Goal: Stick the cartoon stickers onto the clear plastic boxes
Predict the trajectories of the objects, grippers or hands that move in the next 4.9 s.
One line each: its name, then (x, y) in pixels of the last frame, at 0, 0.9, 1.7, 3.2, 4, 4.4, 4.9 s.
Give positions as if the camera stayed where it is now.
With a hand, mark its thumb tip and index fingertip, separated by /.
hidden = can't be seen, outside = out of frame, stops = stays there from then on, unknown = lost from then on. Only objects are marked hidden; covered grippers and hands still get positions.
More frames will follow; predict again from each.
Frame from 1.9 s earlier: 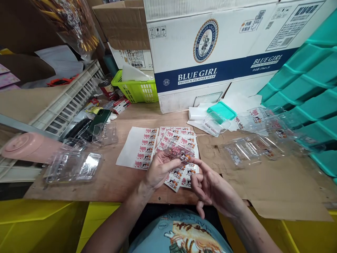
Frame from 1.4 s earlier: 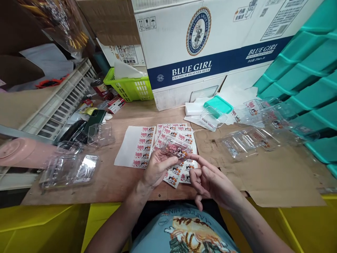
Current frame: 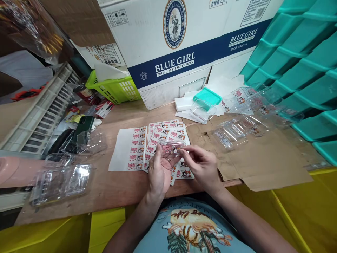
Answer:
partly used sticker sheet: (128, 149) (128, 149) (128, 149) (134, 142) (180, 161) (178, 160) (179, 162)
left hand: (161, 145)/(170, 145) (164, 148)/(172, 146) (164, 149)/(173, 145) (132, 130)/(127, 128) (169, 143)/(170, 139) (161, 141)/(161, 140) (172, 140)/(179, 137)
right hand: (182, 152)/(180, 153) (183, 152)/(186, 157) (189, 149)/(195, 155) (156, 151)/(150, 144) (171, 140)/(167, 137) (180, 130)/(177, 132) (173, 149)/(170, 133)

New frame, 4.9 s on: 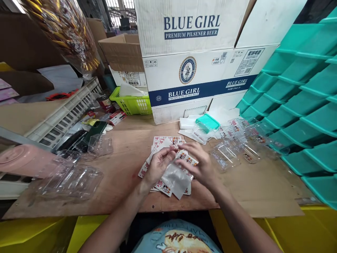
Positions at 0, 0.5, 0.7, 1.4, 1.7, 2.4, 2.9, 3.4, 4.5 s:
partly used sticker sheet: (178, 174) (172, 165) stops
clear plastic box: hidden (69, 182) (91, 179) (123, 178) (140, 168) (166, 163) stops
cartoon sticker: (177, 148) (187, 124) (159, 137) (107, 149) (152, 146) (167, 165) stops
left hand: (175, 152)/(181, 151) (90, 177)/(53, 165) (103, 182)/(91, 170) (118, 165)/(128, 168) (143, 166)/(147, 158) (170, 169)/(169, 162) (170, 169)/(170, 163) (170, 169)/(169, 163) (163, 163)/(165, 164)
right hand: (175, 159)/(175, 145) (186, 150)/(194, 129) (158, 167)/(163, 141) (129, 184)/(111, 150) (161, 192)/(162, 149) (191, 198)/(175, 169) (189, 194)/(175, 168) (188, 191)/(175, 167) (173, 189)/(175, 165)

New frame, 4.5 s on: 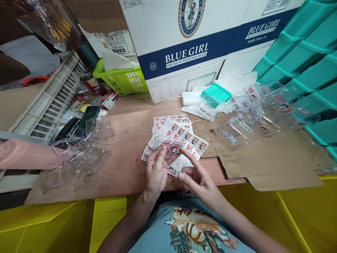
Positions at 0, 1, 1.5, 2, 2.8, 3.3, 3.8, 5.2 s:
partly used sticker sheet: (178, 144) (178, 144) (175, 146) (183, 139) (181, 162) (177, 154) (163, 114) (163, 114)
clear plastic box: (170, 147) (280, 96) hidden hidden hidden hidden hidden hidden
cartoon sticker: (172, 148) (280, 96) hidden hidden hidden hidden hidden hidden
cartoon sticker: hidden hidden hidden hidden hidden (175, 156) (179, 166) (94, 128)
right hand: (181, 175)/(181, 148) (267, 99)/(310, 73) (189, 145)/(196, 140) (201, 138)/(202, 139) (179, 169)/(174, 165) (177, 160)/(176, 160) (187, 167)/(188, 161) (95, 183)/(105, 135)

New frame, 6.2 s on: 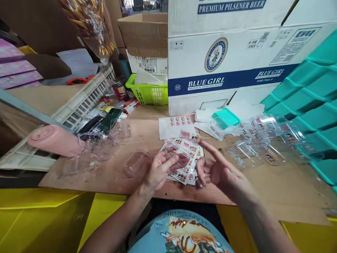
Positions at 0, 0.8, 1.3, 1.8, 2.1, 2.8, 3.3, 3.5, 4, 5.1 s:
partly used sticker sheet: (176, 126) (176, 126) (176, 126) (176, 126) (176, 126) (176, 126) (176, 126) (177, 124) (183, 138) (188, 150)
full sticker sheet: (179, 160) (179, 160) (179, 160) (179, 160) (179, 160) (179, 160) (192, 169) (192, 166) stops
clear plastic box: (175, 155) (195, 156) (195, 155) (194, 154) (193, 155) (228, 144) hidden hidden hidden hidden
cartoon sticker: (190, 137) (196, 157) (195, 157) (194, 156) (193, 157) (228, 144) hidden hidden hidden hidden
left hand: (179, 157)/(180, 150) (197, 162)/(197, 157) (196, 161)/(197, 154) (195, 161)/(195, 156) (187, 154)/(190, 154) (198, 157)/(198, 149) (176, 152)/(171, 153) (171, 143)/(166, 141) (174, 139)/(172, 135) (186, 150)/(184, 148)
right hand: (220, 167)/(200, 141) (231, 192)/(204, 164) (226, 188)/(202, 164) (223, 186)/(201, 163) (217, 183)/(200, 164) (240, 157)/(251, 133) (209, 136)/(209, 123) (186, 132)/(186, 129) (195, 136)/(196, 117) (195, 143)/(193, 146)

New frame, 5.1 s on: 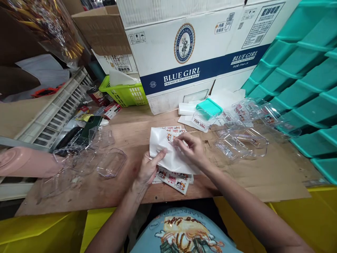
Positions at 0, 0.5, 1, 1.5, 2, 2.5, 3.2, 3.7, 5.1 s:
partly used sticker sheet: (171, 149) (128, 116) (128, 116) (128, 116) (128, 116) (128, 116) (128, 116) (128, 116) (161, 137)
clear plastic box: (111, 163) (111, 163) (112, 165) (149, 163) (162, 158) (164, 157) (164, 157) (164, 158) hidden
cartoon sticker: (174, 140) (166, 143) (180, 120) (153, 125) (161, 157) (163, 161) (163, 161) (163, 162) hidden
left hand: (167, 150)/(168, 147) (154, 141)/(171, 140) (124, 166)/(109, 150) (143, 163)/(146, 161) (164, 162)/(165, 155) (171, 166)/(170, 159) (168, 168)/(169, 160) (159, 157)/(165, 157) (170, 155)/(169, 143)
right hand: (176, 140)/(175, 144) (173, 148)/(167, 146) (187, 135)/(183, 121) (148, 176)/(159, 132) (191, 195)/(175, 157) (190, 187)/(174, 161) (185, 182)/(172, 159) (176, 180)/(178, 153) (168, 131)/(170, 128)

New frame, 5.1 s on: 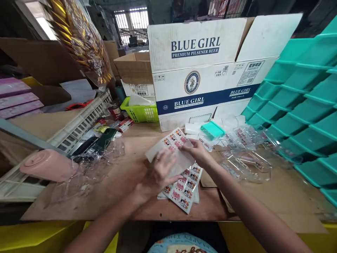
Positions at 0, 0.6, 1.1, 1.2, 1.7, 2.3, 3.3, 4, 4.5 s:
partly used sticker sheet: (171, 150) (179, 178) (175, 164) (173, 161) (160, 149) stops
cartoon sticker: hidden (174, 153) (188, 144) (191, 143) (177, 157) (184, 149) (184, 130) (188, 131) hidden
clear plastic box: (115, 149) (115, 149) (115, 149) (115, 149) (115, 149) (114, 144) (162, 150) (176, 154) (166, 160)
clear plastic box: hidden hidden hidden hidden hidden hidden (152, 155) (122, 151) (116, 152)
left hand: (177, 168)/(177, 157) (172, 160)/(174, 160) (165, 156)/(165, 154) (166, 154)/(165, 151) (170, 151)/(173, 148) (129, 148)/(124, 133) (150, 158)/(153, 151) (131, 159)/(130, 155) (165, 159)/(170, 156)
right hand: (177, 146)/(178, 144) (175, 158)/(172, 157) (193, 143)/(190, 148) (196, 141)/(194, 143) (183, 163)/(181, 158) (188, 159)/(187, 154) (159, 157)/(182, 131) (171, 159)/(188, 134) (177, 157)/(177, 147)

